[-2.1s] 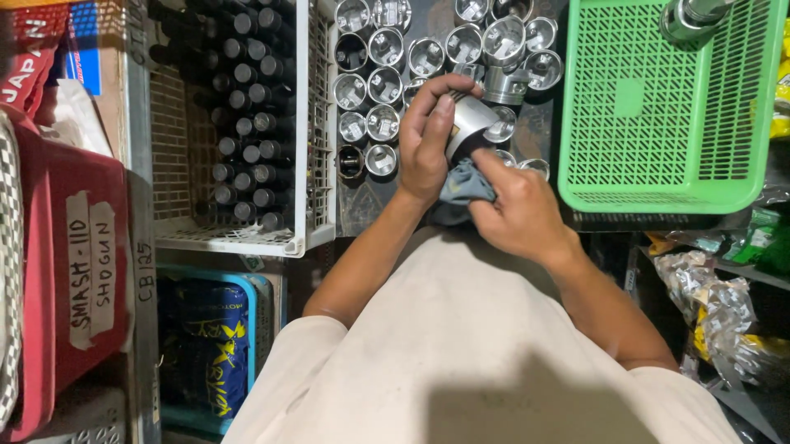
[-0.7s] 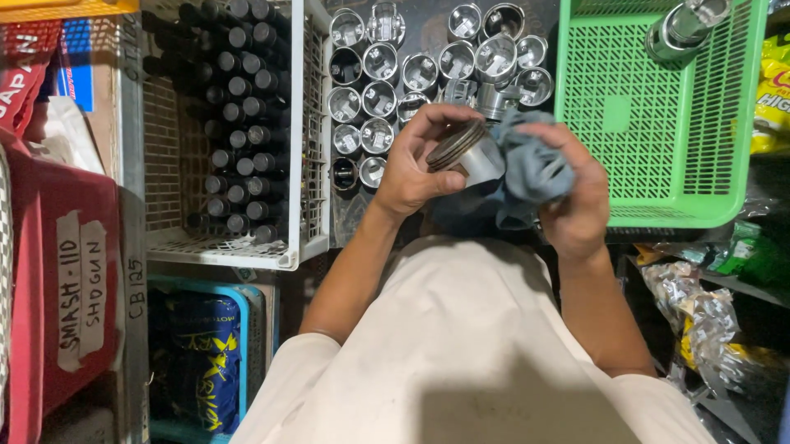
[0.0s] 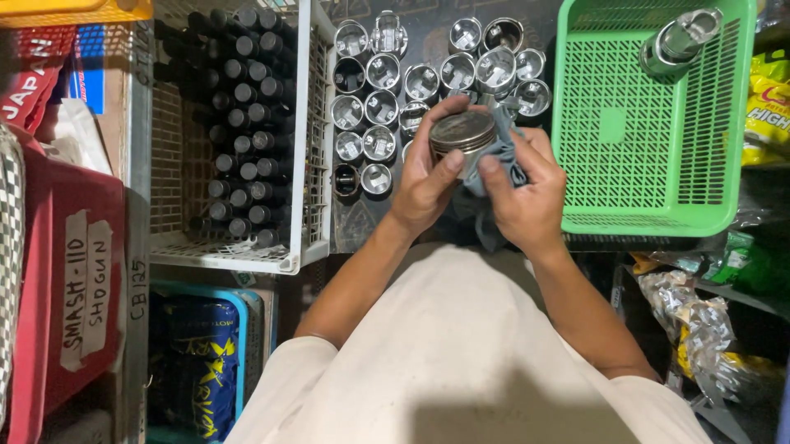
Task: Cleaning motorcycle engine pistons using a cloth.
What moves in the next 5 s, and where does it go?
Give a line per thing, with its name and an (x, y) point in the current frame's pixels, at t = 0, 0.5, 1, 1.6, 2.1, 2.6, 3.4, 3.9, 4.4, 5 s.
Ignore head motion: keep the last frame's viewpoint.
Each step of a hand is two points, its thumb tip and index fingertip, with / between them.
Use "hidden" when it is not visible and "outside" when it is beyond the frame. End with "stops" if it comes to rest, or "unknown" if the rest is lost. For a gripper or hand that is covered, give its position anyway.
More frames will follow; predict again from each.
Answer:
silver engine piston with dark crown: (465, 143) (461, 145) (460, 143) (457, 146) (452, 132) (468, 150) (456, 147) (471, 150) (474, 147) (471, 153)
blue-grey cloth: (495, 166) (499, 162) (485, 171) (492, 161) (469, 180) (505, 161) (473, 187) (465, 191) stops
left hand: (463, 159)/(466, 98) (454, 140)/(467, 102) (443, 131)/(465, 102) (448, 137)/(470, 102) (451, 133)/(455, 90) (471, 168)/(459, 109) (433, 135)/(460, 111) (453, 140)/(477, 120) (459, 138)/(486, 121) (451, 130)/(487, 120)
right hand: (478, 161)/(483, 137) (477, 169)/(492, 135) (469, 186)/(469, 143) (475, 182)/(483, 138) (473, 177)/(480, 145) (514, 145)/(494, 136) (478, 179)/(472, 159) (470, 182)/(465, 168) (472, 177)/(467, 166) (473, 184)/(463, 171)

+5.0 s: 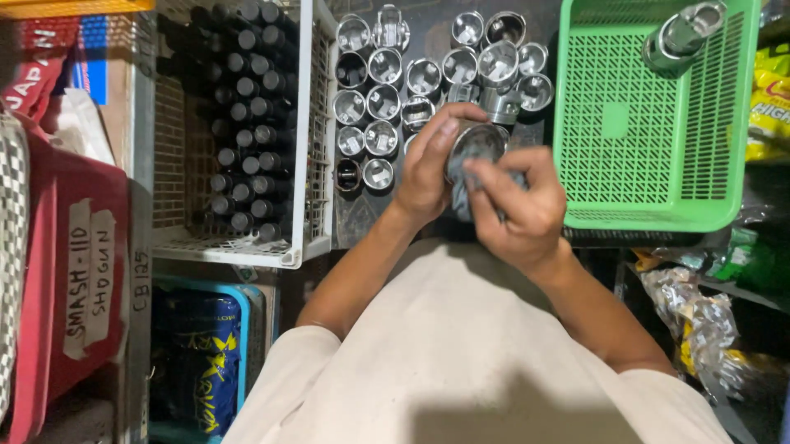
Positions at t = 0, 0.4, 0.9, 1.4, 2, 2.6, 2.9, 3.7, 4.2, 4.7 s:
silver engine piston with dark crown: (473, 144) (460, 163) (462, 156) (476, 137) (482, 135) (461, 151) (465, 146) (467, 152) (456, 132) (441, 101)
blue-grey cloth: (465, 181) (492, 155) (498, 153) (467, 168) (471, 161) (464, 191) (473, 179) (496, 151) (486, 128) (476, 112)
left hand: (453, 120)/(490, 111) (452, 123)/(485, 116) (448, 118)/(487, 109) (457, 122)/(484, 116) (459, 123)/(488, 119) (445, 111)/(479, 111) (443, 108)/(483, 110) (469, 120)/(496, 115) (458, 98)/(480, 90) (455, 85)/(462, 56)
right hand: (475, 175)/(465, 161) (484, 146)/(486, 126) (491, 152)/(491, 131) (475, 162)/(466, 146) (480, 151)/(472, 135) (475, 186)/(466, 176) (479, 180)/(470, 162) (492, 152)/(490, 131) (485, 123)/(479, 100) (473, 99)/(469, 71)

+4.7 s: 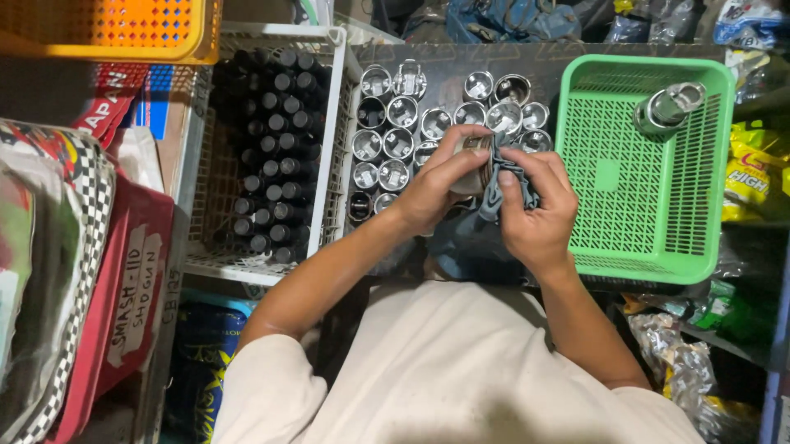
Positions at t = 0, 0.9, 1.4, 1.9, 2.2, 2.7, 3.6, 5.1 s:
silver engine piston with dark crown: (470, 166) (458, 155) (459, 166) (481, 181) (518, 196) (522, 214) (427, 224) (464, 168)
blue-grey cloth: (504, 183) (491, 171) (501, 182) (523, 202) (553, 226) (558, 242) (457, 250) (496, 196)
left hand: (486, 156)/(491, 130) (474, 166)/(481, 137) (477, 180)/(483, 139) (497, 217)/(490, 150) (541, 227)/(526, 166) (556, 239)/(523, 182) (437, 238)/(442, 197) (481, 174)/(484, 147)
right hand: (502, 172)/(500, 149) (487, 161)/(487, 142) (494, 172)/(495, 155) (512, 188)/(515, 169) (553, 215)/(553, 196) (554, 226)/(554, 212) (456, 234)/(456, 222) (497, 185)/(498, 165)

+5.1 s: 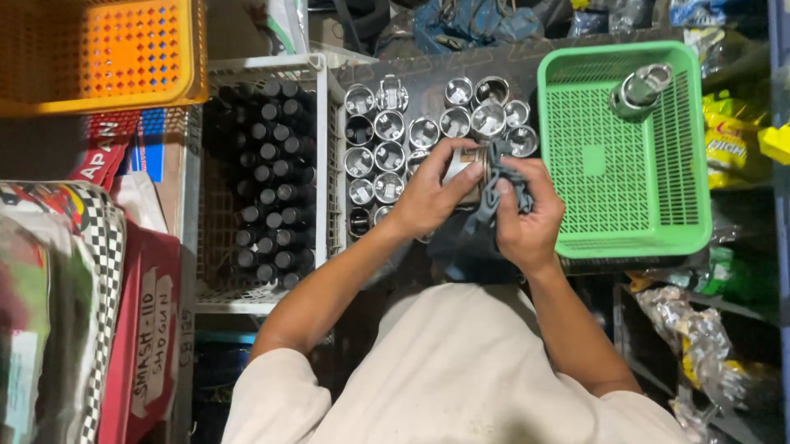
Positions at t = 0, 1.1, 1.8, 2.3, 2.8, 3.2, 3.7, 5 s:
silver engine piston with dark crown: (464, 169) (444, 152) (448, 160) stops
blue-grey cloth: (500, 191) (483, 181) (491, 176) (482, 190) (482, 181) (485, 173) (490, 172) (475, 176)
left hand: (482, 172)/(480, 146) (456, 171)/(444, 124) (462, 186)/(445, 131) (462, 184)/(444, 129) (460, 177)/(437, 134) (445, 165)/(445, 131) (464, 193)/(443, 122) (458, 187)/(434, 130)
right hand: (500, 181)/(498, 161) (474, 175)/(474, 153) (485, 175)/(489, 151) (478, 172)/(474, 155) (473, 168)/(469, 155) (476, 163)/(478, 148) (484, 168)/(486, 149) (475, 179)/(466, 152)

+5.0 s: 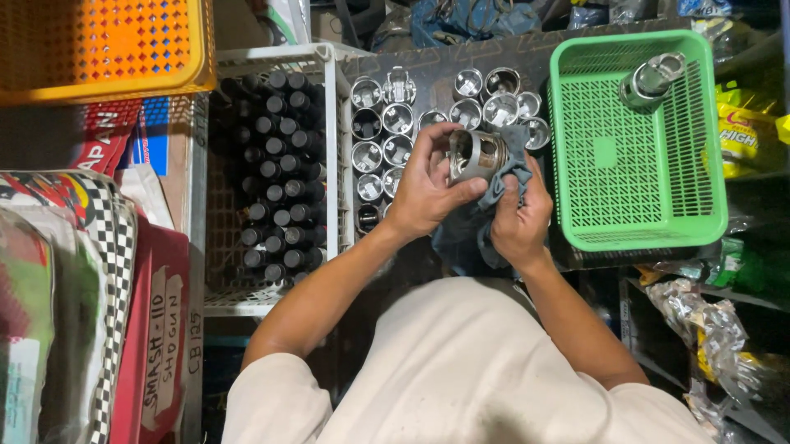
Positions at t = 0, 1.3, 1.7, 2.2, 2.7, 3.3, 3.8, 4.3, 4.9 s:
silver engine piston with dark crown: (475, 157) (461, 150) (460, 154) (442, 142) (444, 150) (443, 155) (461, 152) (490, 147) (512, 162)
blue-grey cloth: (506, 173) (500, 177) (504, 167) (474, 197) (475, 218) (476, 166) (478, 237) (499, 222) (531, 231)
left hand: (487, 185)/(459, 124) (492, 189)/(454, 114) (487, 195)/(448, 112) (451, 155)/(447, 95) (439, 133)/(464, 122) (438, 133)/(462, 128) (465, 146)/(454, 107) (481, 132)/(473, 111) (530, 181)/(497, 117)
right hand: (508, 176)/(496, 147) (496, 165)/(500, 129) (502, 159)/(488, 154) (478, 200)/(459, 165) (480, 196)/(461, 175) (485, 183)/(465, 163) (477, 204)/(483, 191) (500, 205)/(495, 186) (540, 190)/(527, 188)

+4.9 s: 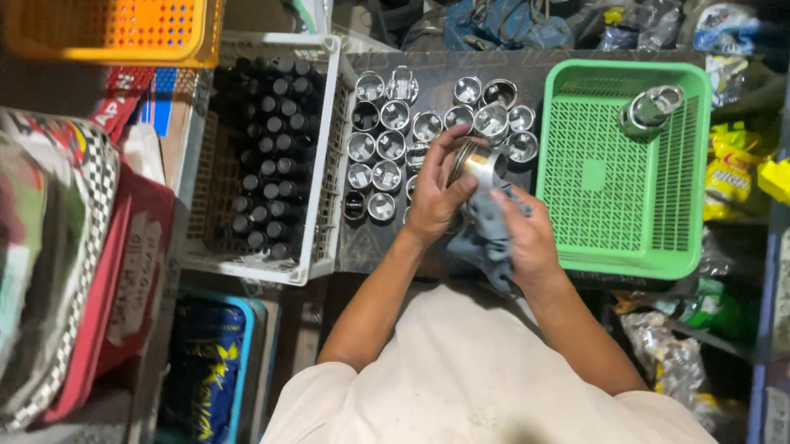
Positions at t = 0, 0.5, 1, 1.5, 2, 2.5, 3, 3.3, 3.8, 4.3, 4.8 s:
silver engine piston with dark crown: (473, 166) (419, 187) (439, 188) (467, 201) (443, 176) (423, 175) (440, 179) (445, 183) (429, 186) (401, 199) (447, 197)
blue-grey cloth: (488, 234) (429, 260) (441, 272) (474, 281) (441, 258) (428, 221) (489, 212) (457, 205) (448, 222) (422, 242) (465, 256)
left hand: (481, 185)/(468, 124) (424, 196)/(428, 161) (446, 197)/(446, 159) (465, 205)/(464, 173) (421, 173)/(450, 163) (400, 173)/(432, 165) (405, 162)/(441, 159) (422, 183)/(455, 161) (417, 187)/(433, 152) (404, 184)/(413, 158) (444, 192)/(453, 160)
right hand: (501, 198)/(490, 195) (421, 237)/(421, 217) (431, 249)/(428, 218) (472, 264)/(458, 242) (447, 254)/(433, 218) (433, 220)/(431, 187) (487, 228)/(495, 178) (473, 211)/(463, 186) (445, 237)/(446, 222) (424, 249)/(414, 227) (477, 227)/(468, 204)

